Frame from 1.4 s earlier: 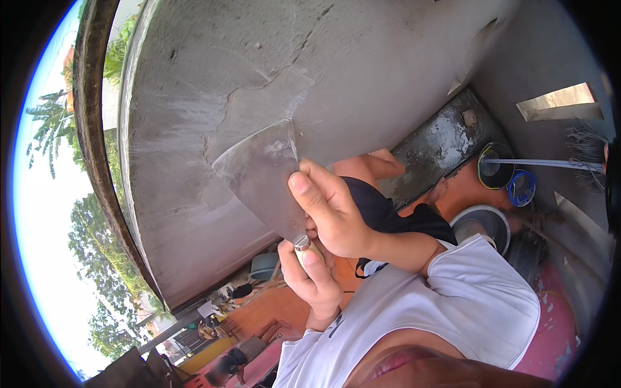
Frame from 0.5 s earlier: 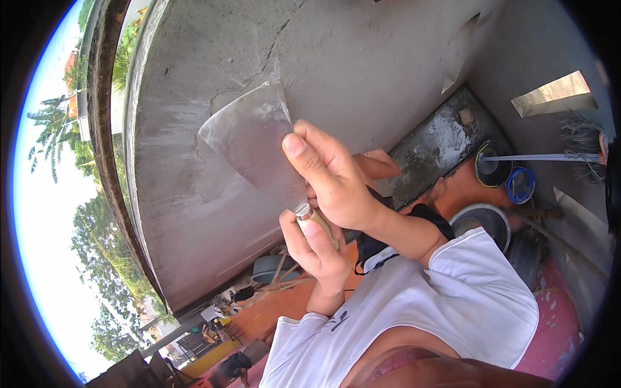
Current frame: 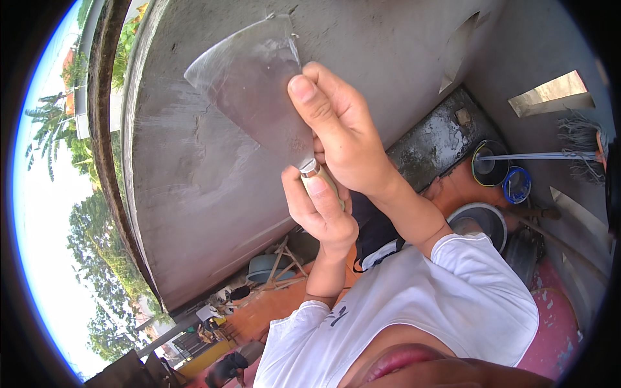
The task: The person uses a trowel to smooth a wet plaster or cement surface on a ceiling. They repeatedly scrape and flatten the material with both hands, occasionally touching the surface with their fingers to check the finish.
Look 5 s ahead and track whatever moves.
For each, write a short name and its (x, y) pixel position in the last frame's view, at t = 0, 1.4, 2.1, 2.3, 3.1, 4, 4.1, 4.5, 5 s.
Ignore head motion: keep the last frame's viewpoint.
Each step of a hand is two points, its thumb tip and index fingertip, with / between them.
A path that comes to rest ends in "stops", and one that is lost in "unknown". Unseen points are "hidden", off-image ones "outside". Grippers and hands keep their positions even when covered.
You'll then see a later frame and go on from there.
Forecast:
metal scraper trowel with cream handle: (272, 112) (421, 156) (476, 184) (448, 184) (300, 183) (274, 201) (284, 198) (276, 205) (285, 199)
left hand: (306, 176)/(318, 170) (433, 195)/(423, 177) (424, 141)/(442, 118) (380, 163)/(383, 135) (305, 190)/(267, 175) (285, 200)/(236, 189) (297, 199)/(245, 187) (294, 205)/(238, 193) (312, 201)/(254, 181)
right hand: (298, 79)/(301, 120) (423, 135)/(418, 146) (477, 183)/(475, 179) (454, 185)/(445, 174) (312, 185)/(294, 176) (288, 192)/(276, 184) (300, 191)/(288, 183) (296, 205)/(277, 197) (310, 201)/(289, 189)

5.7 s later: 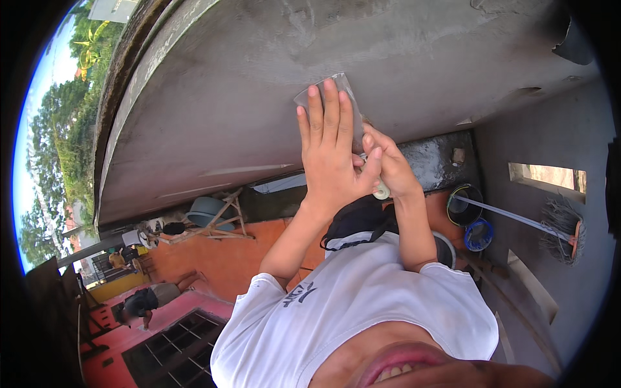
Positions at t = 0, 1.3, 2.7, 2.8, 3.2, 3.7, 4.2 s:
metal scraper trowel with cream handle: (345, 128) (339, 135) (311, 124) (303, 105) (286, 91) (320, 120) (328, 120)
left hand: (377, 152)/(340, 96) (366, 153)/(333, 102) (343, 149)/(304, 79) (340, 134)/(293, 56) (329, 130)/(269, 28) (352, 148)/(298, 72) (365, 145)/(303, 75)
right hand: (364, 148)/(351, 128) (357, 155)/(338, 136) (336, 124)/(311, 115) (336, 115)/(299, 104) (323, 92)/(266, 84) (345, 130)/(307, 134) (356, 133)/(318, 128)

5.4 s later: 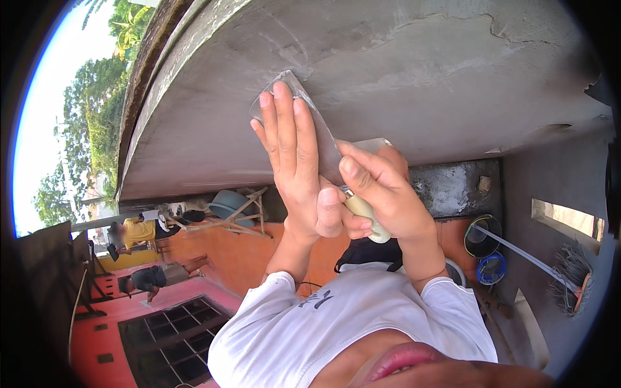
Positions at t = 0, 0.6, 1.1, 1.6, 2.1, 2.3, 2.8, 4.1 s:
metal scraper trowel with cream handle: (318, 147) (319, 151) (272, 145) (440, 203) (426, 204) (367, 148) (328, 116) (370, 177)
left hand: (336, 183)/(297, 94) (328, 179)/(299, 92) (262, 206)/(257, 140) (397, 128)/(395, 74) (393, 194)/(402, 148) (375, 187)/(400, 160) (364, 193)/(361, 143) (360, 211)/(382, 215)
right hand: (348, 157)/(309, 141) (347, 157)/(310, 137) (305, 162)/(266, 138) (443, 216)/(435, 204) (426, 201)/(417, 197) (361, 152)/(371, 163) (318, 123)/(320, 127) (379, 144)/(377, 128)

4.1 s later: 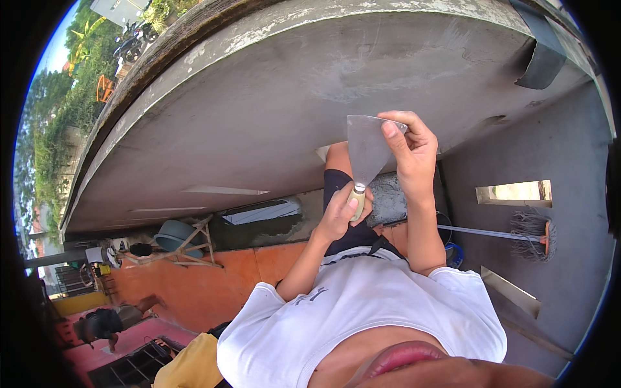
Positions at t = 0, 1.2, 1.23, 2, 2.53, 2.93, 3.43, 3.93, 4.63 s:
metal scraper trowel with cream handle: (367, 160) (353, 138) (350, 136) (343, 115) (343, 132) (345, 133) (342, 136) (336, 111) (353, 128)
left hand: (355, 195)/(369, 199) (356, 176)/(369, 177) (352, 175)/(366, 175) (350, 168)/(362, 173) (352, 177)/(365, 180) (356, 180)/(368, 184) (349, 180)/(362, 182) (346, 172)/(357, 175) (345, 184)/(346, 181)
right hand: (385, 126)/(379, 117) (342, 110)/(338, 113) (338, 106)/(333, 109) (334, 88)/(329, 98) (334, 101)/(328, 109) (335, 103)/(331, 113) (331, 98)/(327, 113) (333, 81)/(326, 96) (357, 117)/(336, 134)

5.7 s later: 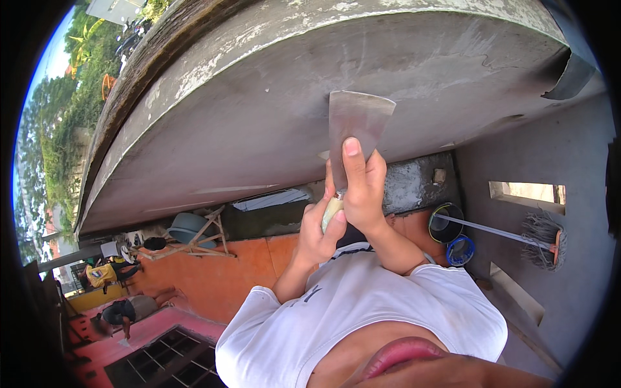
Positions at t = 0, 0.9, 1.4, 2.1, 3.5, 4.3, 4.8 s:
metal scraper trowel with cream handle: (350, 147) (355, 147) (357, 152) (355, 148) (361, 119) (357, 130) (341, 144)
left hand: (342, 214)/(345, 198) (348, 215)/(350, 204) (355, 217)/(357, 206) (353, 212)/(358, 205) (367, 192)/(378, 197) (365, 192)/(380, 192) (357, 193)/(375, 192)
right hand: (353, 141)/(331, 162) (353, 140)/(338, 164) (355, 140)/(339, 164) (353, 139)/(340, 163) (357, 112)/(346, 139) (343, 121)/(343, 150) (326, 134)/(332, 158)

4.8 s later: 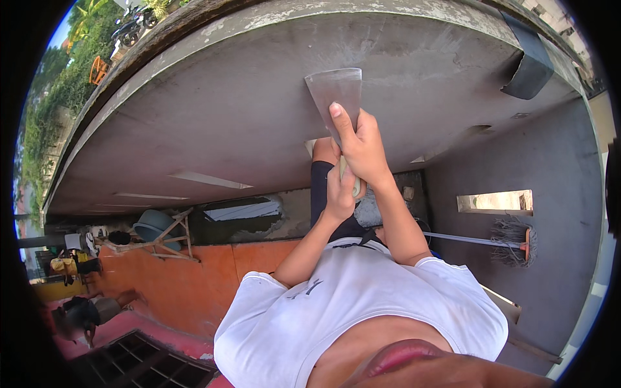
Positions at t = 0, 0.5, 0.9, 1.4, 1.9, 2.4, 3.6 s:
metal scraper trowel with cream handle: (341, 118) (342, 139) (413, 243) (400, 239) (416, 236) (422, 173) (418, 109)
left hand: (349, 164)/(362, 169) (353, 182)/(356, 186) (316, 128)/(304, 96) (439, 101)/(446, 64) (438, 111)/(439, 70) (422, 170)/(417, 146) (428, 102)/(436, 126)
right hand: (333, 103)/(332, 129) (339, 137)/(341, 152) (413, 244)/(413, 243) (402, 242)/(400, 239) (414, 237)/(412, 234) (422, 197)/(425, 179) (413, 144)/(420, 123)

